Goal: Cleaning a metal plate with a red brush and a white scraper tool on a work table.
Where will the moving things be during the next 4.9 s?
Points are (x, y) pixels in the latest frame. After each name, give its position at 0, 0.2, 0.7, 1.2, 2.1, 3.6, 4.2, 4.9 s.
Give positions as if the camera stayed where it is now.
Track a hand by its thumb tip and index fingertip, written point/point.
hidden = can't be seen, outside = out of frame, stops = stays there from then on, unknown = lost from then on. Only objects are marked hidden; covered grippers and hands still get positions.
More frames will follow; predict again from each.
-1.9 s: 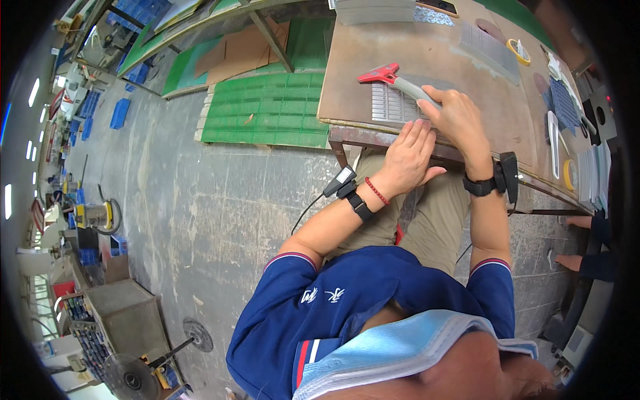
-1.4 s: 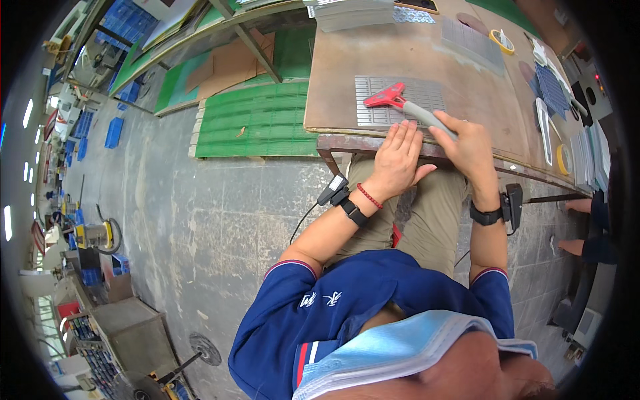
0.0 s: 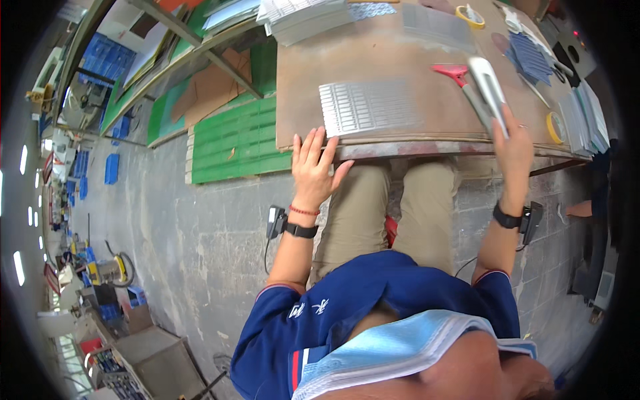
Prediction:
white brush: (491, 94) (335, 124) (359, 117) (444, 108) (397, 74) (363, 118) (424, 35) (493, 35)
gridded metal plate: (368, 106) (368, 106) (368, 106) (368, 106) (368, 106) (368, 106) (368, 119) (313, 102)
left hand: (345, 162)/(333, 139) (347, 158)/(331, 136) (347, 155)/(332, 139) (349, 155)/(335, 139) (352, 153)/(335, 137) (376, 146)/(353, 121) (374, 152)/(369, 140) (277, 120)/(279, 110)
right hand: (493, 119)/(497, 102) (361, 141)/(354, 126) (381, 136)/(380, 124) (451, 131)/(454, 114) (409, 92)/(411, 82) (387, 116)/(385, 102) (446, 61)/(437, 46) (503, 64)/(500, 50)

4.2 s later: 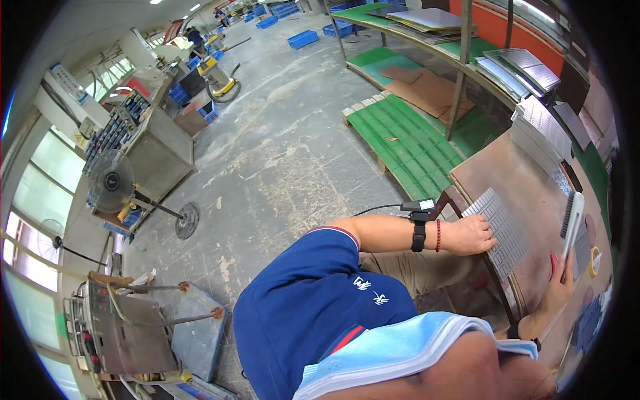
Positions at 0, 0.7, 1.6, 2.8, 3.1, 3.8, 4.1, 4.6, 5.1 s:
white brush: (573, 227) (594, 271) hidden hidden (588, 319) (586, 297) (577, 318) (568, 316) (566, 321)
gridded metal plate: (497, 232) (507, 181) (581, 246) (578, 248) (578, 241) stops
gridded metal plate: (545, 126) (545, 126) (545, 126) (545, 126) (545, 126) (552, 132) (539, 121) (502, 202) (502, 206)
left hand: (481, 249)/(488, 239) (494, 163)/(498, 160) (599, 228)/(599, 228) (570, 244)/(577, 232) (564, 163)/(568, 133) (546, 133)/(544, 131) (550, 141)/(547, 138) (485, 222)/(490, 211) (483, 215)/(495, 190)
right hand: (563, 258)/(568, 247) (578, 301)/(586, 293) unknown

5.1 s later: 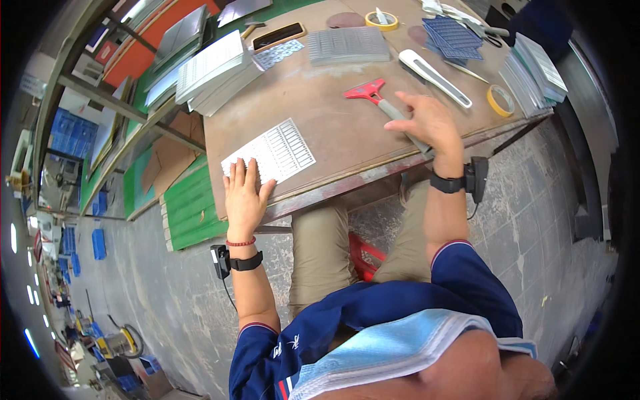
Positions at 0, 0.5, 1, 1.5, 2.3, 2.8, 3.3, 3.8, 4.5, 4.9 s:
red scraper with grey handle: (388, 108) (385, 85) (344, 128) (362, 143) (354, 171) (324, 139) (342, 159) (320, 133) (318, 148) (328, 160)
gridded metal plate: (270, 157) (273, 155) (268, 160) (268, 160) (268, 160) (268, 160) (268, 160) (268, 160) (254, 164) (256, 165)
left hand: (273, 183)/(252, 160) (275, 176)/(259, 159) (276, 175)/(258, 160) (279, 175)/(259, 160) (277, 169)/(257, 152) stops
right hand: (392, 122)/(401, 95) (401, 107)/(396, 86) (373, 143)/(361, 118) (402, 166)/(394, 140) (397, 194)/(380, 173) (365, 154)/(349, 134) (380, 179)/(366, 158) (356, 149)/(345, 132) (352, 168)/(343, 144) (356, 184)/(350, 161)

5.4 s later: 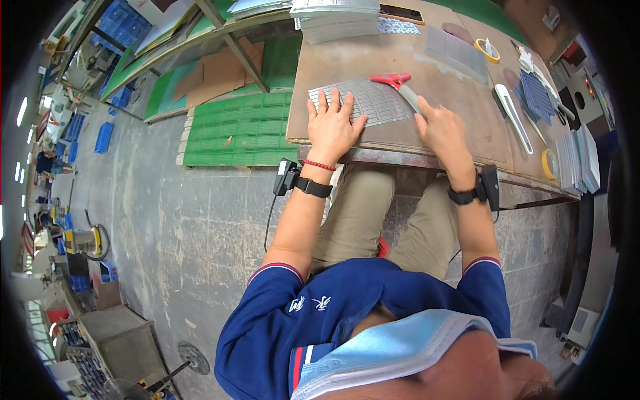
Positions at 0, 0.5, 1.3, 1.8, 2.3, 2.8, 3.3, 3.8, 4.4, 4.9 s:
red scraper with grey handle: (407, 94) (417, 113) (435, 151) (429, 134) (425, 116) (420, 108) (413, 97) (437, 86) stops
left hand: (363, 117)/(349, 95) (362, 117)/(349, 95) (350, 116)/(348, 94) (350, 117)/(349, 94) (349, 115)/(348, 94) (351, 116)/(348, 94) (352, 114)/(348, 93) (348, 104)/(341, 87) (341, 103)/(332, 92) (341, 103)/(332, 95)
right hand: (420, 117)/(421, 100) (435, 141)/(436, 121) (459, 178)/(458, 158) (456, 158)/(451, 138) (452, 138)/(447, 119) (447, 132)/(442, 113) (436, 118)/(432, 100) (450, 115)/(454, 101) stops

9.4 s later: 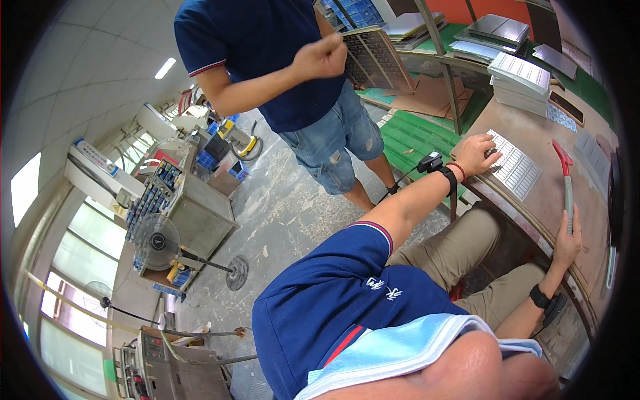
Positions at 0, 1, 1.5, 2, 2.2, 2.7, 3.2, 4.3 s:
left hand: (499, 156)/(494, 147) (498, 156)/(494, 147) (498, 156)/(494, 146) (499, 156)/(494, 147) (499, 157)/(494, 147) (500, 158)/(495, 149) (463, 144)/(460, 139) (468, 157)/(462, 142)

